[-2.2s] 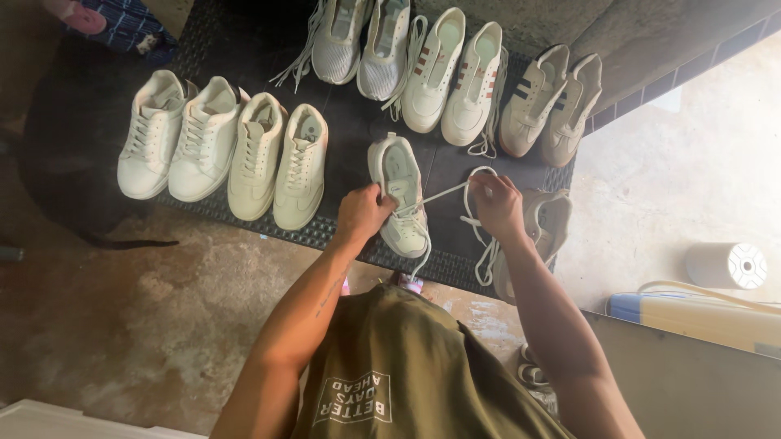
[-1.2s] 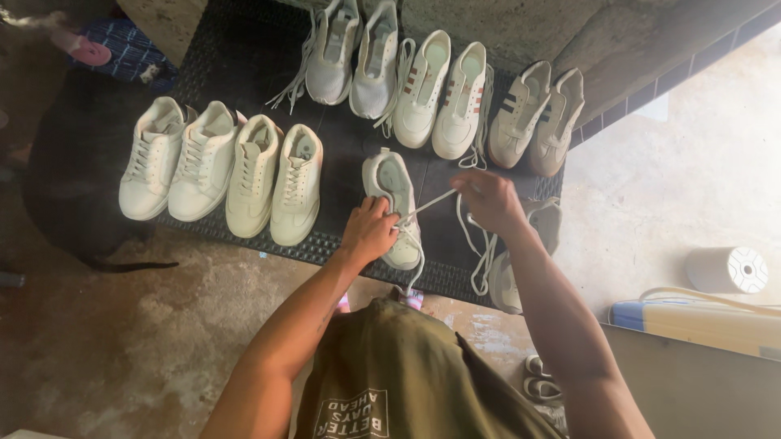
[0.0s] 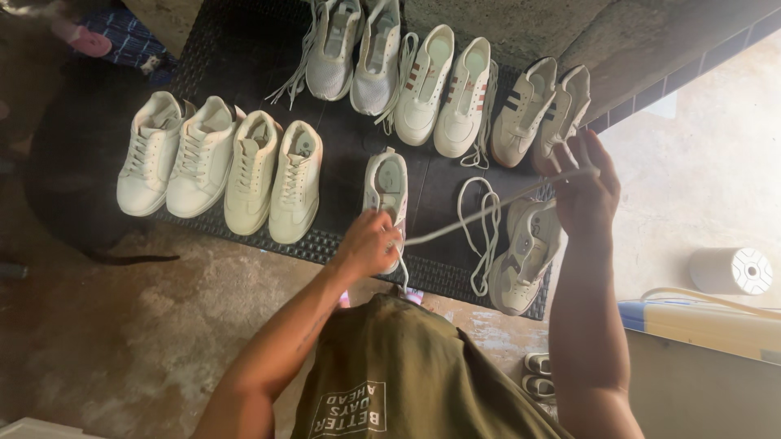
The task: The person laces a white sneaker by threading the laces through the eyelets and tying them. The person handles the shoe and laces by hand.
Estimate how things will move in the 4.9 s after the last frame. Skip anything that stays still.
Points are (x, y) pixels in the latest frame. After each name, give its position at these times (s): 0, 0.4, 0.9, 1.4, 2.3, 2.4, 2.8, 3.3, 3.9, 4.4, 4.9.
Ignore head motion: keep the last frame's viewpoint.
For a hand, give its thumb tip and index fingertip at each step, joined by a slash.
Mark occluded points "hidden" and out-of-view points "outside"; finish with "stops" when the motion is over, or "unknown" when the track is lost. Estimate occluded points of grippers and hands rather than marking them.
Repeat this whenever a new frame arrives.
white shoelace: (451, 228) (412, 250) (398, 240) (396, 240) (321, 213) (321, 212) (322, 209) (387, 241) (402, 241) (401, 253) (393, 247)
left hand: (392, 247)/(397, 238) (385, 224)/(387, 210) (386, 224)/(390, 213) (379, 219)/(377, 216) (85, 180)/(92, 181) (82, 179)/(82, 176) (147, 173)/(164, 182) (469, 294)/(473, 289) (397, 253)/(385, 252) (387, 250)/(379, 246) (382, 250)/(375, 244)
right hand: (589, 166)/(588, 142) (442, 217)/(438, 210) (402, 224)/(402, 217) (402, 225)/(396, 212) (409, 217)/(402, 211) (406, 217)/(401, 209) (400, 214)/(391, 204) (432, 249)/(416, 254) (437, 274)/(439, 277) (410, 223)/(404, 213) (387, 210)/(386, 197)

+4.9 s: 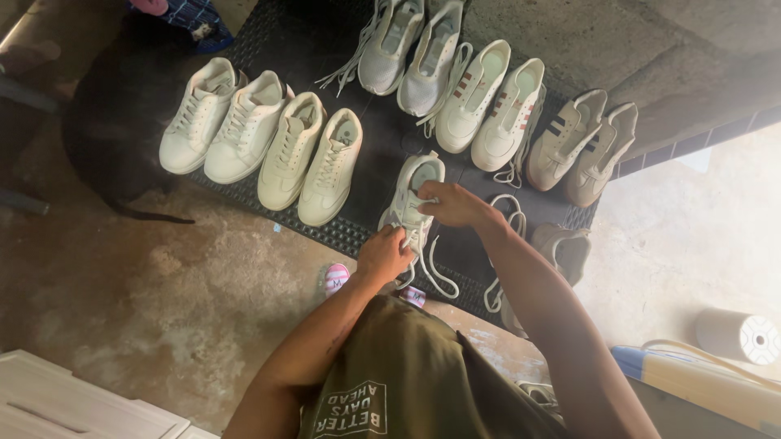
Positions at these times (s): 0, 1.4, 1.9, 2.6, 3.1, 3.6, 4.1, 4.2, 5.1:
white shoelace: (419, 248) (394, 228) (418, 242) (419, 238) (414, 236) (414, 234) (412, 233) (413, 233) (435, 214)
left hand: (408, 248)/(401, 241) (300, 153)/(300, 130) (390, 218)/(391, 215) (405, 216)/(401, 215) (400, 212)/(396, 199) (399, 216)/(398, 188) (395, 213)/(396, 184) (395, 212)/(396, 172) (402, 196)/(396, 201)
right hand: (421, 210)/(421, 197) (426, 209)/(424, 184) (412, 197)/(415, 195) (411, 197)/(413, 195) (425, 212)/(416, 203) (411, 220)/(408, 211) (410, 220)/(408, 210) (409, 221)/(407, 211) (526, 181)/(527, 188)

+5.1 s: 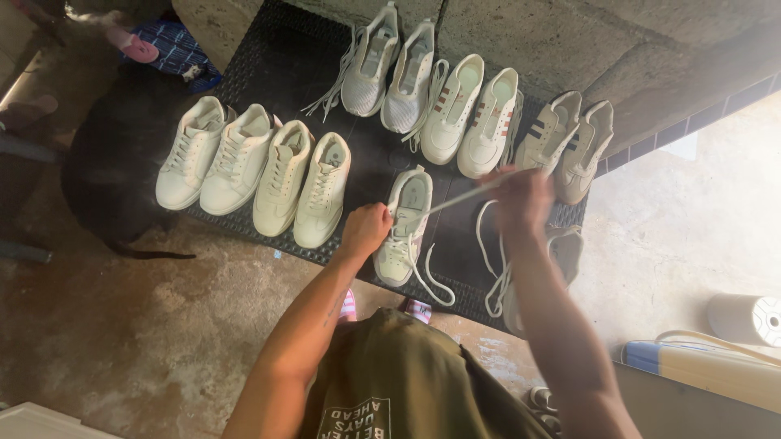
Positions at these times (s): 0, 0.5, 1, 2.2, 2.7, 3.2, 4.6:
white shoelace: (421, 223) (445, 219) (432, 235) (411, 240) (413, 239) (414, 239) (438, 236)
left hand: (388, 209)/(382, 215) (391, 215)/(385, 219) (458, 199)/(462, 168) (393, 235)/(393, 228) (403, 231)/(402, 230) (406, 230)/(409, 228) (417, 212)/(418, 204)
right hand: (504, 181)/(506, 189) (676, 156)/(668, 165) (491, 165)/(485, 163) (417, 220)/(413, 207) (416, 219)/(413, 207) (418, 232)/(419, 219) (529, 201)/(524, 190)

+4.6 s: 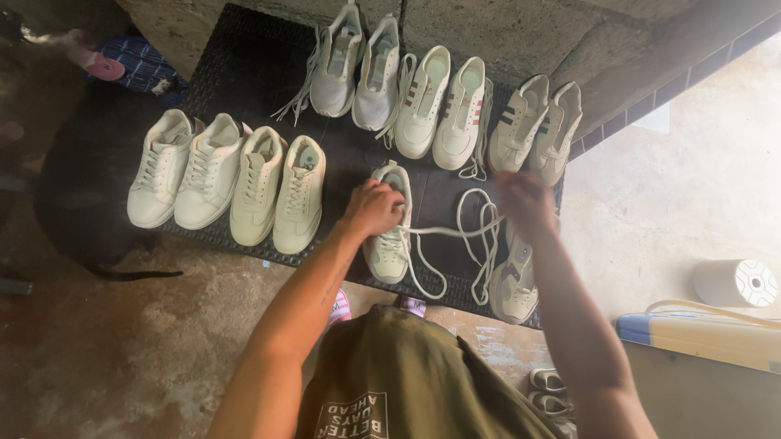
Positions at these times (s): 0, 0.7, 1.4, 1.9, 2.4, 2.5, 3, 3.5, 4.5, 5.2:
white shoelace: (421, 233) (417, 233) (412, 243) (411, 247) (408, 242) (408, 242) (402, 236) (371, 206) (396, 233) (415, 224)
left hand: (398, 210)/(398, 202) (401, 235)/(408, 223) (397, 219)/(397, 214) (396, 225)/(397, 218) (388, 220)/(390, 211) (393, 222)/(395, 212) (379, 213)/(377, 211) (239, 158)/(236, 159) (405, 205)/(393, 211) (411, 186)/(413, 189)
right hand: (507, 189)/(501, 179) (476, 181)/(474, 173) (414, 222)/(416, 219) (411, 222)/(410, 205) (417, 224)/(408, 206) (417, 223)/(407, 204) (413, 219)/(410, 212) (416, 218)/(412, 209) (412, 251)/(412, 216) (408, 222)/(408, 212)

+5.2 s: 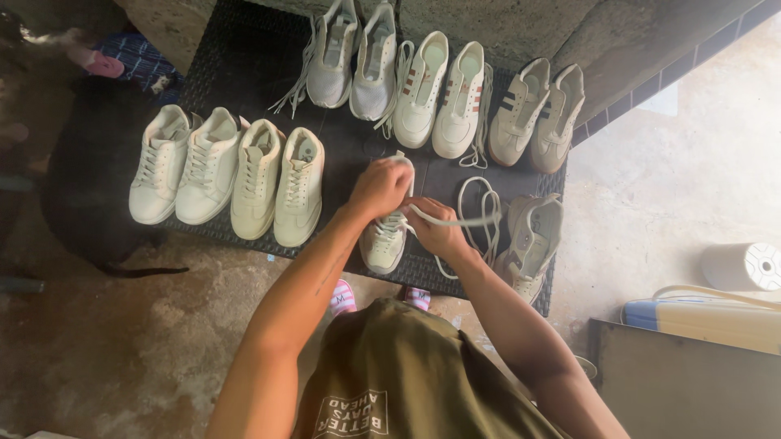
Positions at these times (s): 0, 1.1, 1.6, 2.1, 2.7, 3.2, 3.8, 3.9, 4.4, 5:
white shoelace: (415, 217) (420, 232) (432, 239) (429, 231) (394, 229) (392, 232) (394, 232) (395, 233) (393, 229) (402, 231)
left hand: (410, 178)/(412, 181) (400, 205)/(402, 199) (393, 211)/(398, 201) (390, 211)/(397, 197) (375, 219)/(390, 194) (384, 206)/(390, 201) (382, 209)/(389, 200) (383, 210)/(388, 200) (375, 222)/(378, 210) (392, 204)/(386, 199)
right hand: (407, 215)/(407, 205) (419, 251)/(421, 243) (521, 264)/(511, 253) (562, 237)/(541, 236) (398, 231)/(398, 225) (396, 223)/(395, 219) (397, 222)/(394, 216) (396, 222)/(393, 216) (396, 225)/(393, 217) (409, 220)/(410, 212)

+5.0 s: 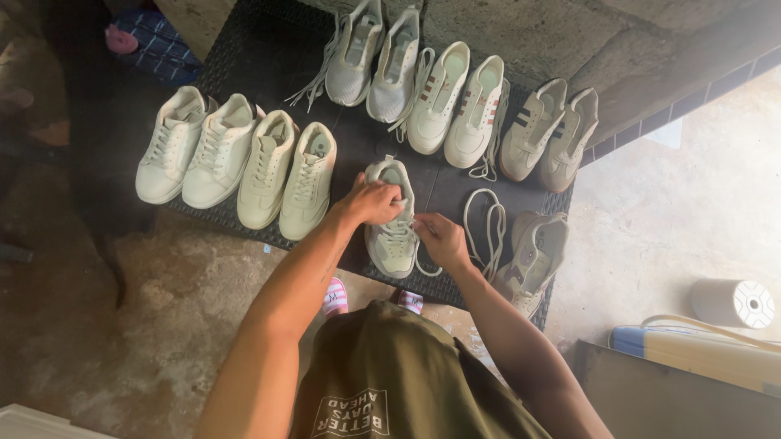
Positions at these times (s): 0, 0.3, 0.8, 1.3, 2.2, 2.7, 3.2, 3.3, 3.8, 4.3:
left hand: (399, 207)/(394, 201) (401, 206)/(395, 202) (402, 205)/(397, 204) (402, 212)/(399, 204) (389, 222)/(397, 202) (389, 222)/(397, 203) (392, 232)/(391, 218) (389, 228)/(388, 219) (387, 234)/(385, 233) (393, 228)/(389, 225)

